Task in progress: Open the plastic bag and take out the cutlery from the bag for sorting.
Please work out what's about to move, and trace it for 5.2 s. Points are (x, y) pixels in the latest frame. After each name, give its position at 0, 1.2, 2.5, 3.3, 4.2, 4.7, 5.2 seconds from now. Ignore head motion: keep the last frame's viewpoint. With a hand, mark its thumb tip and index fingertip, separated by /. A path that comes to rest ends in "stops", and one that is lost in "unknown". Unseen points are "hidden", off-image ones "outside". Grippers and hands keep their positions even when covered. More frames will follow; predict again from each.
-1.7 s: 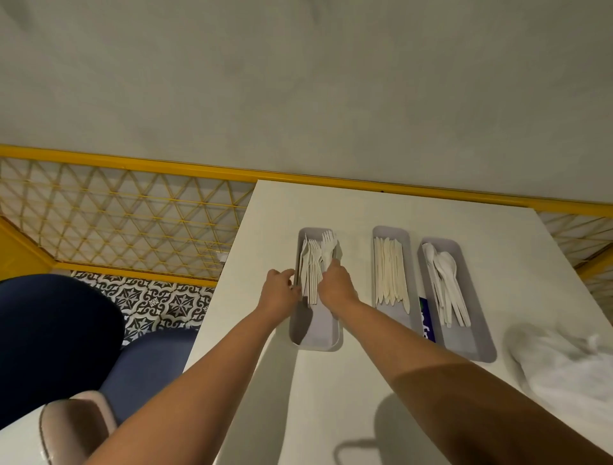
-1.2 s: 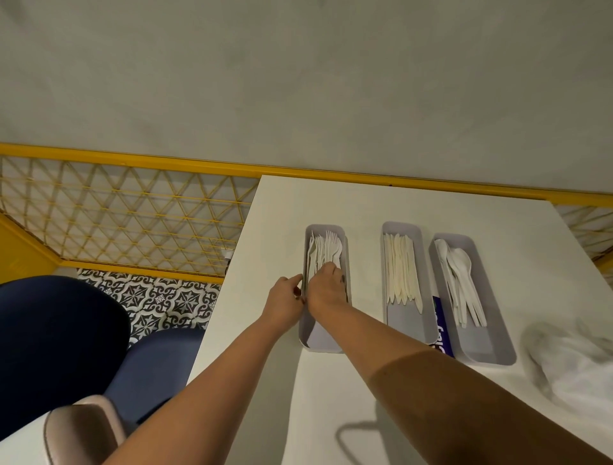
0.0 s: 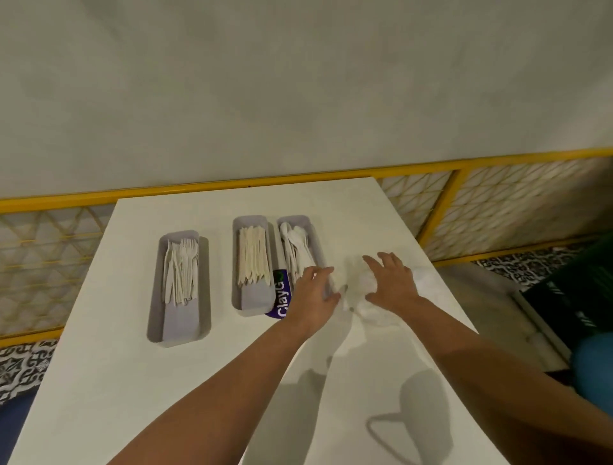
white plastic bag: (397, 295) (340, 393) (259, 384) (253, 385) (262, 376) (257, 391) (256, 390)
left hand: (338, 292)/(332, 266) (324, 381)/(312, 363) (247, 349)/(246, 357) (229, 340)/(218, 349) (187, 404)/(200, 363) (201, 426)/(205, 411) (170, 402)/(184, 391)
right hand: (366, 293)/(366, 252) (331, 382)/(333, 378) (251, 352)/(238, 350) (259, 298)/(256, 305) (304, 328)/(293, 326) (316, 347)/(306, 335) (315, 364)/(306, 357)

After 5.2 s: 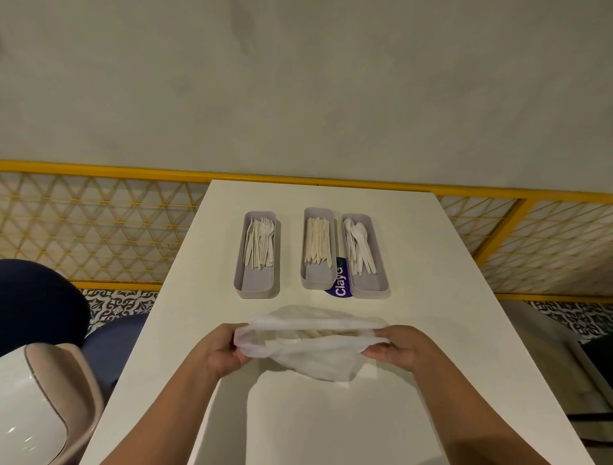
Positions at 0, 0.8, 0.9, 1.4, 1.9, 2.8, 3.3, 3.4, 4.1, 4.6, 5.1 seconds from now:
white plastic bag: (314, 347) (323, 352) (326, 343) (319, 340) (317, 345) (314, 364) stops
handful of mixed white cutlery: hidden hidden hidden (296, 333) (298, 333) (329, 277) (314, 272) (312, 269) (265, 245) (225, 238) (224, 240)
white plastic fork: hidden hidden hidden hidden hidden hidden hidden hidden (283, 224) (275, 226) (265, 235)
left hand: (253, 334)/(264, 328) (277, 327)/(291, 325) (267, 321)/(283, 299) (256, 326)/(272, 282) (261, 326)/(271, 280) (324, 293)/(311, 271) (335, 292)/(330, 279) (336, 287)/(332, 281) (282, 248)/(288, 256) (238, 238)/(242, 243) (237, 238)/(242, 242)
right hand: (371, 334)/(362, 328) (313, 323)/(306, 322) (305, 349)/(305, 327) (297, 361)/(300, 335) (307, 354)/(300, 339) (313, 269)/(305, 262) (298, 267)/(298, 269) (295, 264)/(302, 269) (275, 236)/(280, 243) (276, 225)/(274, 223) (270, 238)/(267, 229)

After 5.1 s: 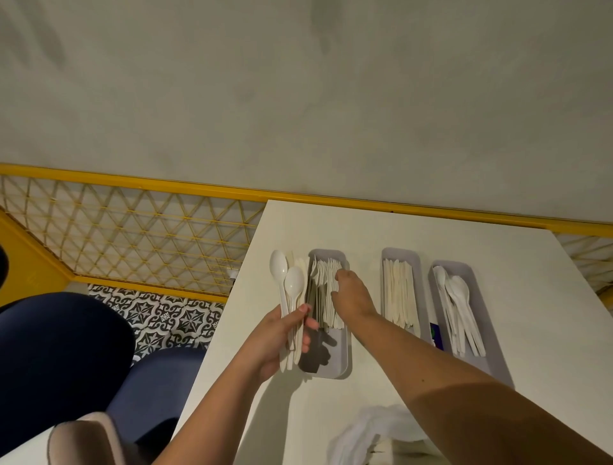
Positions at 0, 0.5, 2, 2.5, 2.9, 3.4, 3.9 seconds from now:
handful of mixed white cutlery: (290, 306) (308, 307) (361, 306) (377, 310) (369, 306) stops
few white plastic spoons: hidden hidden (374, 287) (386, 300) (466, 288) (478, 288) (472, 287)
left hand: (307, 305)/(312, 309) (326, 309)/(333, 315) (366, 298)/(382, 312) (379, 311)/(389, 312) (377, 306)/(383, 310) stops
right hand: (342, 292)/(336, 277) (311, 294)/(317, 300) (366, 305)/(367, 314) (389, 310)/(382, 312) (460, 294)/(456, 291) (478, 297)/(479, 300) (488, 306)/(480, 296)

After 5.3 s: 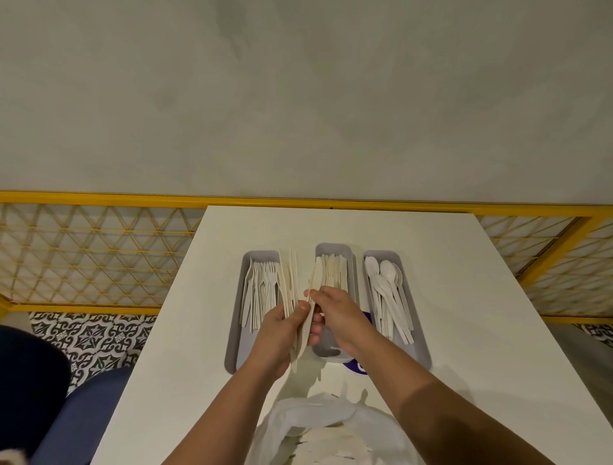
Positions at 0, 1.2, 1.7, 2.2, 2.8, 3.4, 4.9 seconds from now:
handful of mixed white cutlery: (294, 303) (286, 305) (282, 307) (290, 310) (285, 311) (291, 304) (274, 274)
few cream disposable knives: (312, 297) (328, 286) (339, 288) hidden hidden hidden hidden
cream disposable knife: hidden hidden hidden (308, 298) (328, 286) hidden hidden
left hand: (307, 302)/(317, 304) (303, 306)/(319, 310) (298, 308)/(310, 309) (308, 301)/(323, 309) (301, 307)/(317, 304) (307, 309)/(314, 306) (294, 292)/(293, 284)
right hand: (307, 290)/(301, 301) (326, 278)/(318, 282) (337, 291)/(328, 281) (305, 272)/(303, 269) (330, 274)/(321, 265) (282, 295)/(290, 296) (311, 270)/(311, 280)

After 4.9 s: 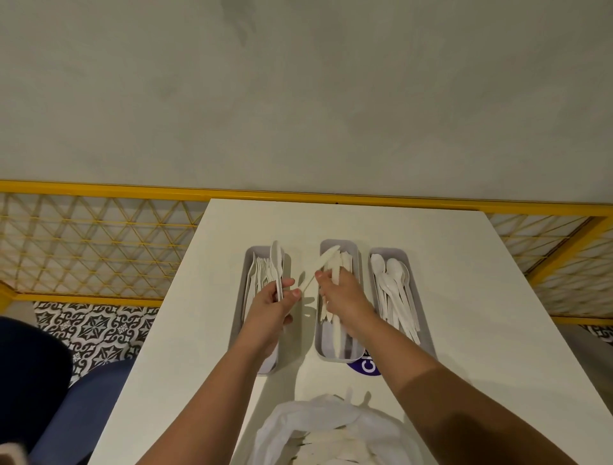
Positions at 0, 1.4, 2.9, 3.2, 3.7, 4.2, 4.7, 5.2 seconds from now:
white plastic bag: (333, 438) (333, 438) (319, 461) (323, 459) (331, 460) (340, 450) (335, 455) (329, 439)
handful of mixed white cutlery: (278, 271) (389, 278) hidden hidden hidden hidden hidden hidden
few cream disposable knives: (334, 290) (354, 300) hidden hidden hidden hidden hidden hidden
handful of mixed white cutlery: hidden hidden hidden outside outside (358, 461) (358, 409) (330, 383)
left hand: (298, 290)/(297, 282) (351, 312)/(350, 305) (283, 425)/(302, 374) (280, 410)/(291, 361) (280, 415)/(291, 369) (277, 428)/(295, 374) (284, 440)/(309, 382) (337, 365)/(347, 379)
right hand: (316, 268)/(316, 279) (385, 279)/(382, 291) outside/(299, 408) outside/(312, 444) outside outside/(341, 464) (330, 392)/(331, 416) (304, 376)/(289, 375)

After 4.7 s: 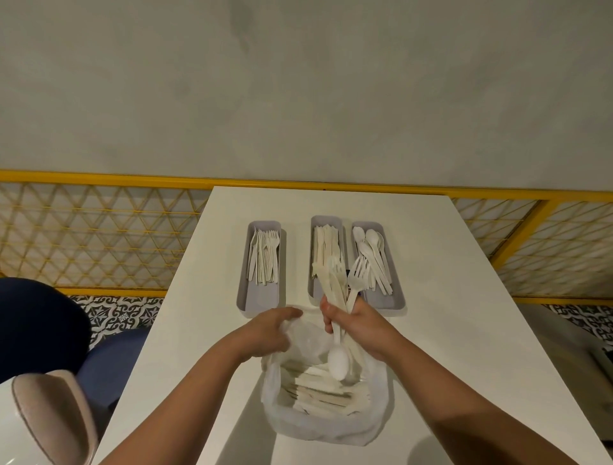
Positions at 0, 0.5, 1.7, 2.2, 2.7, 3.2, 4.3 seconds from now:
white plastic bag: (326, 385) (321, 373) stops
handful of mixed white cutlery: (340, 312) (320, 290) (290, 253) (295, 255) (292, 255) (283, 250) (226, 257)
white plastic spoon: hidden hidden (325, 260) (360, 237) (391, 257) (384, 260) (368, 244)
left hand: (286, 346)/(304, 310) (324, 271)/(331, 286) (291, 226)/(292, 234) (287, 226)/(287, 236) (283, 226)/(284, 235) (273, 222)/(276, 228) (223, 235)/(225, 242)
right hand: (320, 301)/(321, 317) (301, 289)/(290, 289) (341, 265)/(336, 269) (378, 257)/(372, 256) (393, 227)/(400, 236) (381, 236)/(382, 229) (265, 229)/(261, 226)

